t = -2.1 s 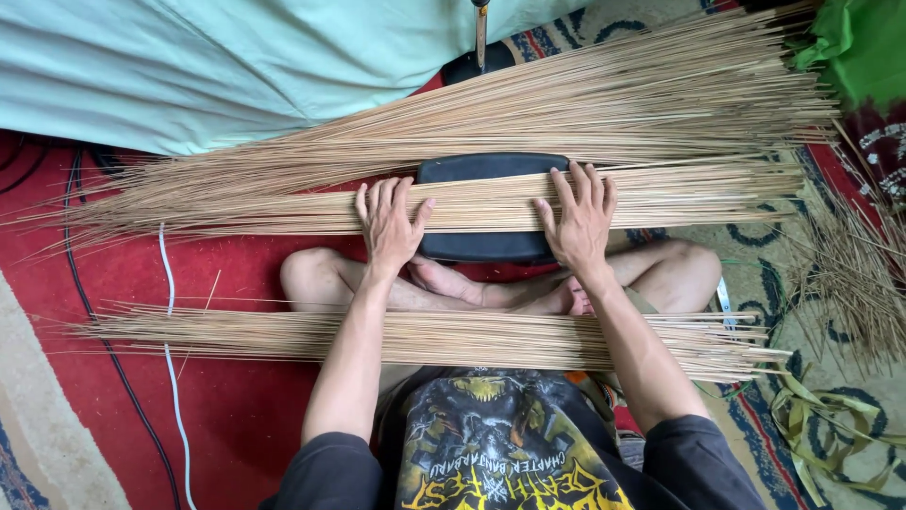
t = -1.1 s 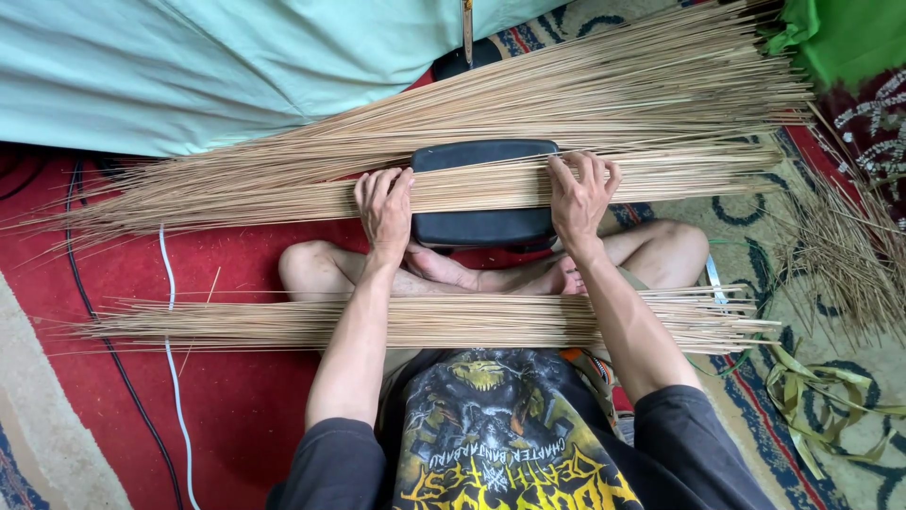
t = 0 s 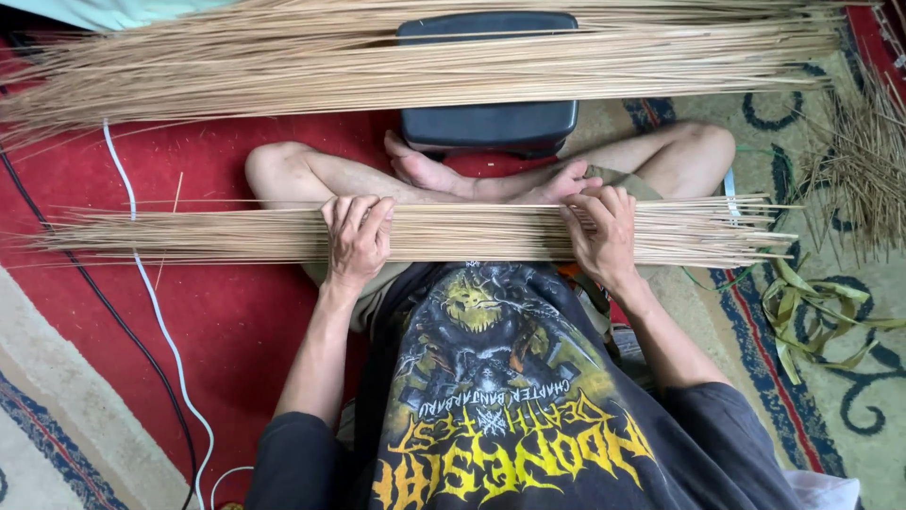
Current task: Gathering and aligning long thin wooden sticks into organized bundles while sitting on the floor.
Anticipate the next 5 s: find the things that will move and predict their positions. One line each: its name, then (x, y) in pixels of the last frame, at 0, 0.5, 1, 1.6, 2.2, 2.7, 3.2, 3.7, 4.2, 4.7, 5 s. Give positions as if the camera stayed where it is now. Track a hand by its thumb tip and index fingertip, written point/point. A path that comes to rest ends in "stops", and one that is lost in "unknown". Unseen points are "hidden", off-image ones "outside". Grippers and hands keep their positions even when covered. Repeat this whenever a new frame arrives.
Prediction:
single thin wooden stick: hidden hidden hidden outside outside (475, 9) outside (460, 98) (449, 179) hidden hidden
left hand: (392, 208)/(398, 199) (391, 220)/(391, 214) (402, 217)/(393, 199) (413, 115)/(404, 96) (435, 1)/outside (443, 9)/(437, 12) (425, 6)/(420, 3) (375, 105)/(369, 101) (367, 176)/(363, 171) (407, 204)/(393, 174) (486, 203)/(473, 150)
right hand: (562, 205)/(563, 201) (541, 226)/(547, 224) (544, 223)/(550, 214) (557, 107)/(572, 97) (578, 14)/(581, 3) (581, 19)/(583, 11) (590, 11)/(589, 9) (592, 99)/(583, 96) (573, 192)/(568, 189) (561, 227)/(567, 213) (623, 197)/(627, 182)

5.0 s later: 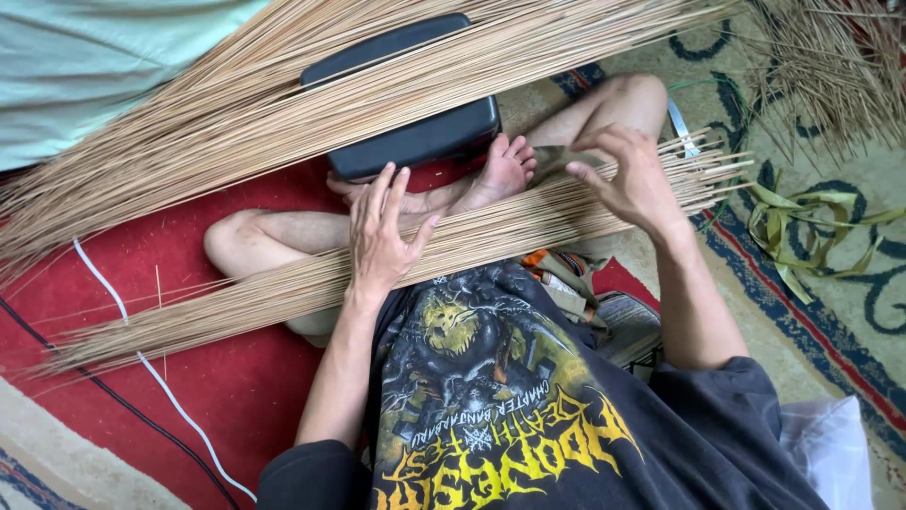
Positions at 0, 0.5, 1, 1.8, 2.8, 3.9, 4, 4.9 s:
narrow bundle of thin wooden sticks: (432, 248) (418, 252) (430, 248) (417, 250) (413, 249) (411, 249) (412, 248) (403, 249)
left hand: (436, 217)/(405, 171) (589, 257)/(607, 191) (601, 260)/(622, 195) (603, 243)/(621, 186) stops
right hand: (569, 170)/(570, 154) (758, 135)/(760, 128) (728, 151)/(702, 137) (691, 154)/(677, 129) (692, 163)/(675, 130) (677, 164)/(648, 147) (675, 168)/(650, 146) (734, 145)/(720, 119)

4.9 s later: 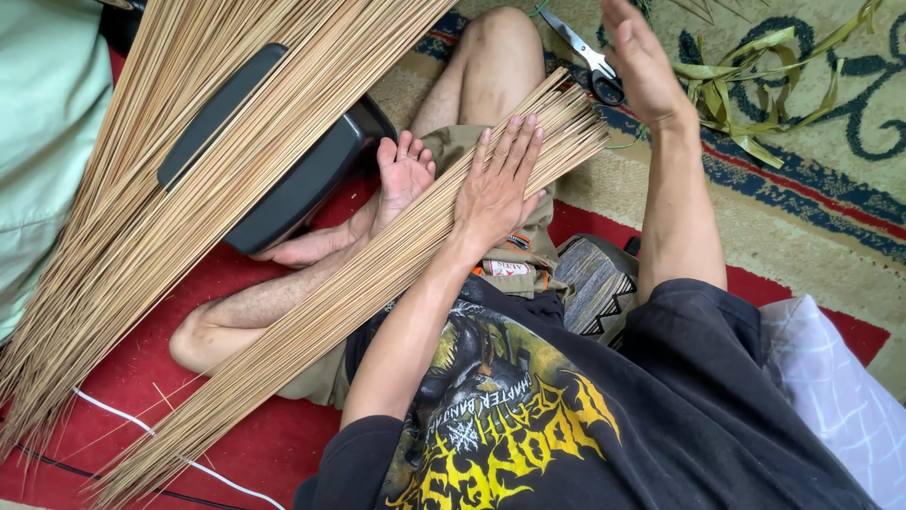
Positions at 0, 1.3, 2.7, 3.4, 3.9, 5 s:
right hand: (624, 37)/outside (547, 96)/(554, 99) (565, 81)/(560, 90) (552, 109)/(554, 89) (555, 101)/(555, 90) (558, 117)/(556, 105)

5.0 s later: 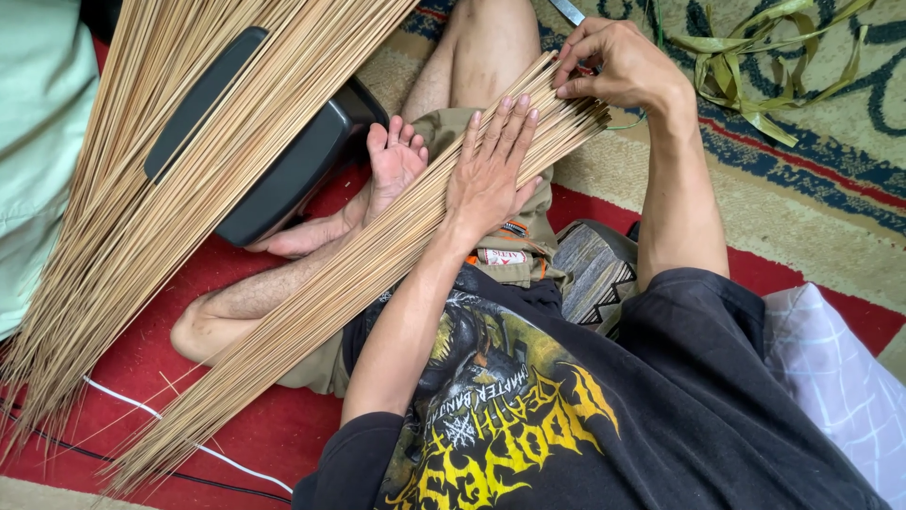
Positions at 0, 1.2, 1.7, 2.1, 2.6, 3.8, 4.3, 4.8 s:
right hand: (560, 94)/(557, 81) (572, 60)/(565, 51) (570, 53)/(545, 31) (577, 36)/(564, 10) (563, 87)/(559, 67) (573, 92)/(570, 76) (576, 89)/(566, 77) (566, 92)/(563, 75)

